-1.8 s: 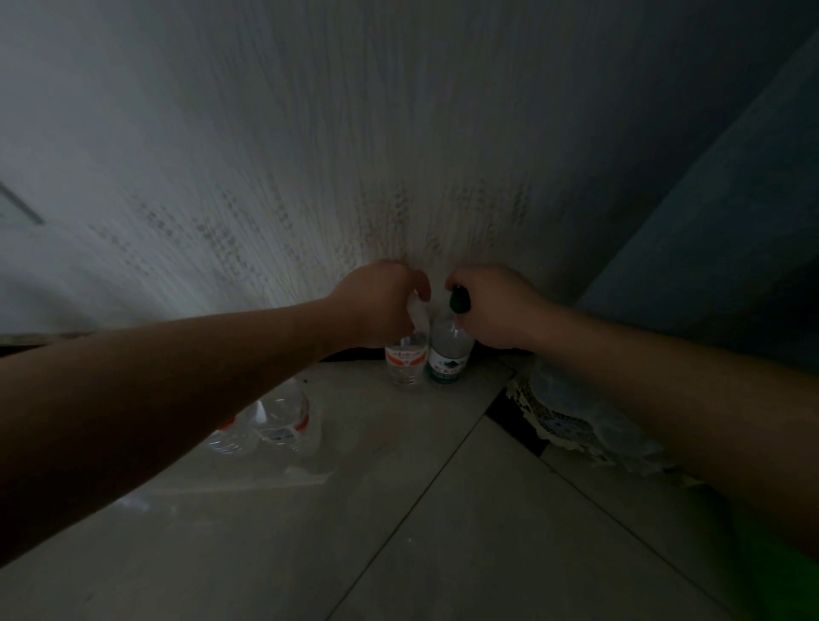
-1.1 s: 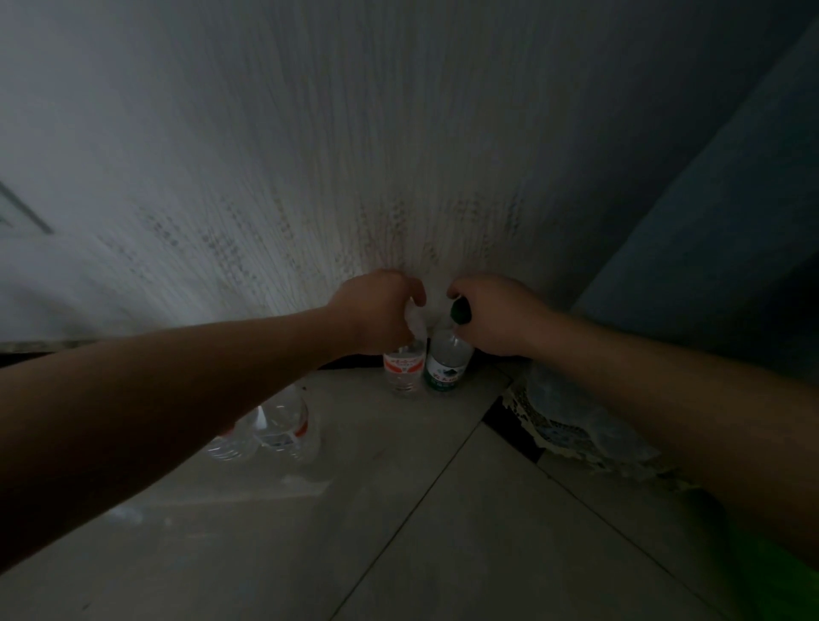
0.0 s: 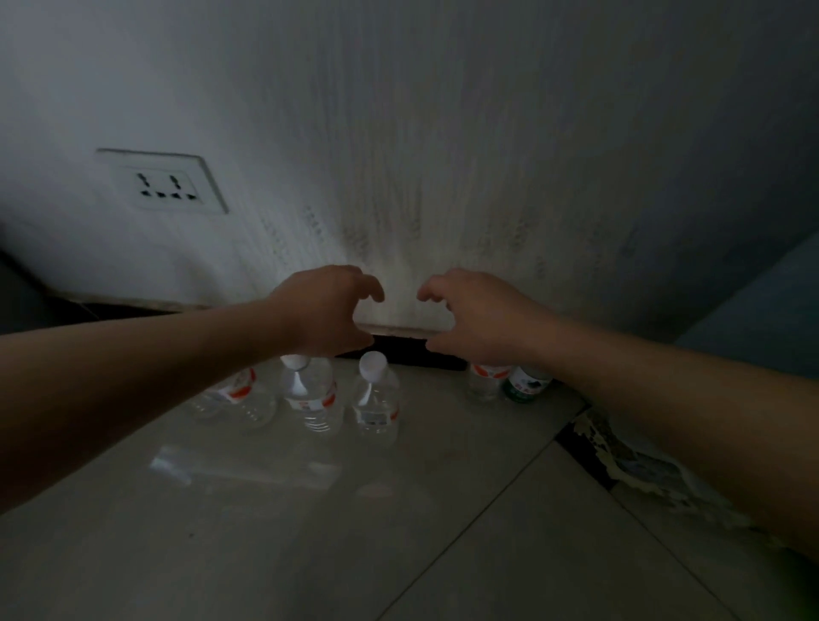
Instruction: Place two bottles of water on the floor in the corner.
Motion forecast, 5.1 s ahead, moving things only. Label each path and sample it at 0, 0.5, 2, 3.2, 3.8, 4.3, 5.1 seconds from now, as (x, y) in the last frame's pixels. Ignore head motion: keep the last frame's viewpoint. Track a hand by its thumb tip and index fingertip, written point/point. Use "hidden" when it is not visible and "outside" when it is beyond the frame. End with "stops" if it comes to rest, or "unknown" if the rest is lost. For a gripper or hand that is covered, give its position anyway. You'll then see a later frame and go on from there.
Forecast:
red-labeled water bottle: (375, 398) (375, 398) (432, 372) (431, 372) (432, 371) (432, 371) (438, 363)
red-labeled water bottle: (310, 392) (315, 391) (375, 373) (373, 370) (377, 368) (379, 369) (387, 362)
left hand: (377, 337)/(385, 291) (327, 361)/(313, 332) (364, 345)/(389, 339) (389, 336)/(370, 324) (367, 336)/(393, 326) (377, 350)/(392, 319) (392, 331)/(398, 309)
right hand: (422, 341)/(415, 288) (366, 367)/(344, 350) (418, 344)/(437, 337) (435, 337)/(421, 332) (433, 334)/(422, 330) (435, 333)/(424, 328) (439, 320)/(429, 315)

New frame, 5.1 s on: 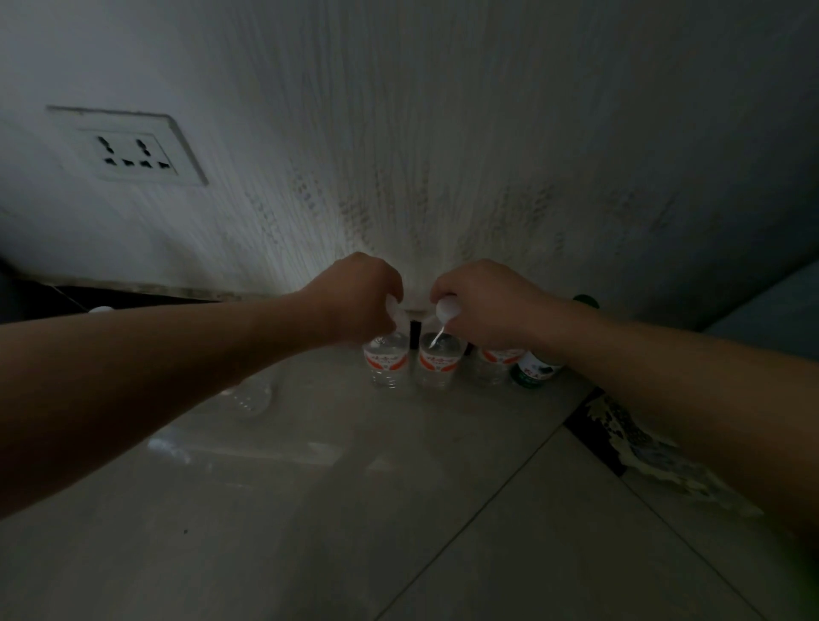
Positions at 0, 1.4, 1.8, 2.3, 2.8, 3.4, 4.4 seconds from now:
red-labeled water bottle: (442, 348) (457, 339) (457, 341) (459, 338) (453, 349) stops
red-labeled water bottle: (388, 348) (414, 339) (415, 339) (416, 338) (411, 345) stops
red-labeled water bottle: (248, 393) (248, 393) (248, 393) (248, 393) (248, 393) (248, 393) (238, 370)
red-labeled water bottle: hidden hidden hidden hidden hidden (137, 379) (109, 368)
left hand: (393, 317)/(399, 292) (422, 306)/(430, 285) (428, 306)/(429, 283) (430, 317)/(429, 274) (398, 311)/(382, 255) (231, 322)/(228, 262) (128, 333)/(138, 304)
right hand: (444, 304)/(433, 298) (464, 301)/(451, 284) (465, 297)/(452, 281) (465, 301)/(455, 269) (447, 313)/(434, 271) (289, 333)/(269, 278) (172, 338)/(152, 332)

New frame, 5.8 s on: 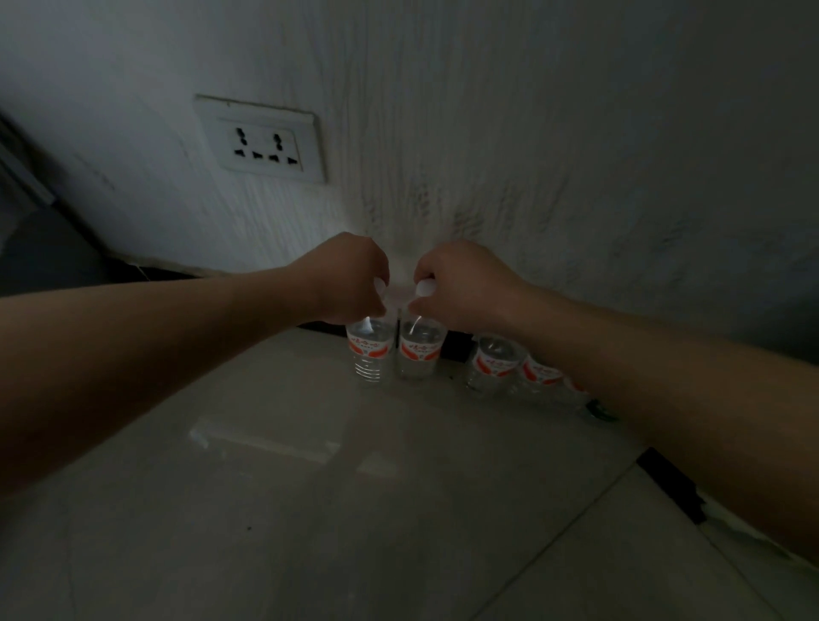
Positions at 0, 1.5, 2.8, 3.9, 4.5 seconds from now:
red-labeled water bottle: (421, 335) (454, 341) (455, 342) (477, 367) hidden
red-labeled water bottle: (371, 335) (415, 335) (414, 336) (441, 370) hidden
left hand: (385, 305)/(381, 286) (432, 301)/(427, 280) (420, 308)/(425, 273) (526, 309)/(509, 277) (517, 300)/(501, 273)
right hand: (411, 303)/(421, 291) (448, 306)/(463, 295) (448, 308)/(452, 282) (552, 307)/(549, 287) (605, 333)/(596, 296)

